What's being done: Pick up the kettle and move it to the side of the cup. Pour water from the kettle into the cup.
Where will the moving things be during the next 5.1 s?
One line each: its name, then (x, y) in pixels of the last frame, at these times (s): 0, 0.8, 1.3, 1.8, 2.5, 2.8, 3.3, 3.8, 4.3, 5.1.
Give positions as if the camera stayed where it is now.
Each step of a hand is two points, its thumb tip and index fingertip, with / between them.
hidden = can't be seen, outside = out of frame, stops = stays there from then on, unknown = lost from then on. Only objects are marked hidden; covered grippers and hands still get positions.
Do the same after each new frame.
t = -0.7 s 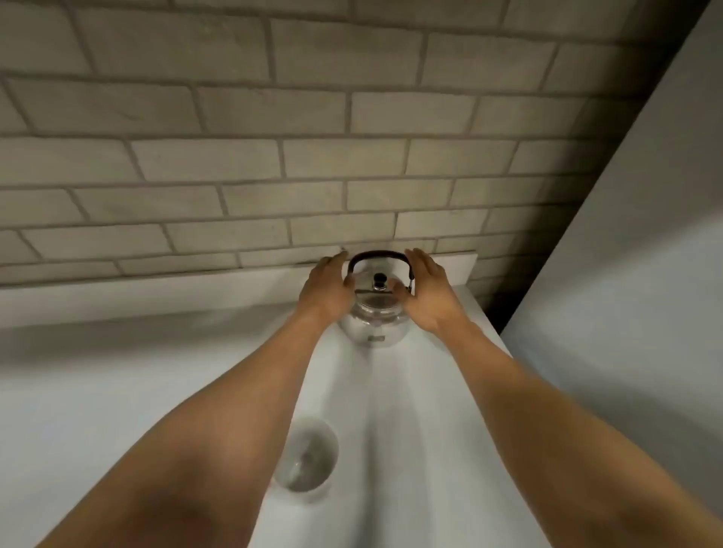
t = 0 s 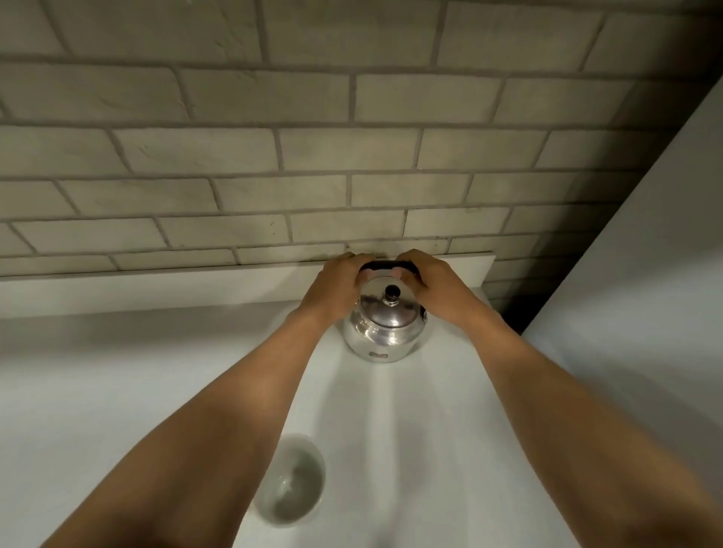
silver kettle with black handle: (385, 315) (477, 508) outside (435, 494) (430, 487) (431, 491) (433, 488) (438, 480) stops
left hand: (366, 269)/(376, 260) outside/(462, 457) outside/(431, 491) (434, 524)/(402, 451) (424, 512)/(385, 440) (423, 510)/(384, 441) (424, 502)/(386, 437) (426, 499)/(384, 434) stops
right hand: (396, 270)/(394, 268) (501, 410)/(499, 373) (437, 467)/(437, 420) (369, 437)/(366, 400) (321, 460)/(323, 414) (301, 488)/(310, 431) (289, 493)/(301, 435) (291, 481)/(301, 430) (282, 485)/(294, 434) (268, 496)/(285, 432)

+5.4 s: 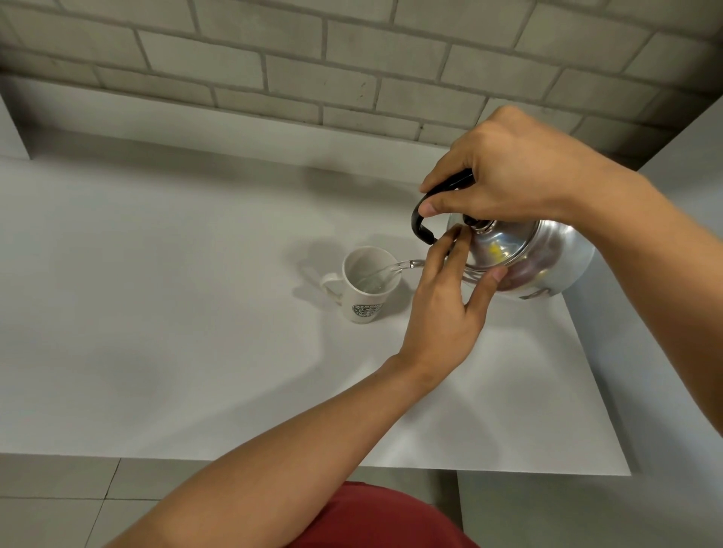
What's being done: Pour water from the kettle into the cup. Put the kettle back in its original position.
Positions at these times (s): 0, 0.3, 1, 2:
silver kettle with black handle: (513, 245) (507, 248) (504, 288) (474, 198)
left hand: (494, 266)/(465, 227) (489, 268)/(461, 230) (492, 305)/(485, 272) (457, 139)/(461, 136)
right hand: (416, 207)/(417, 188) (418, 206)/(418, 190) (510, 219)/(511, 206) (538, 154)/(537, 137)

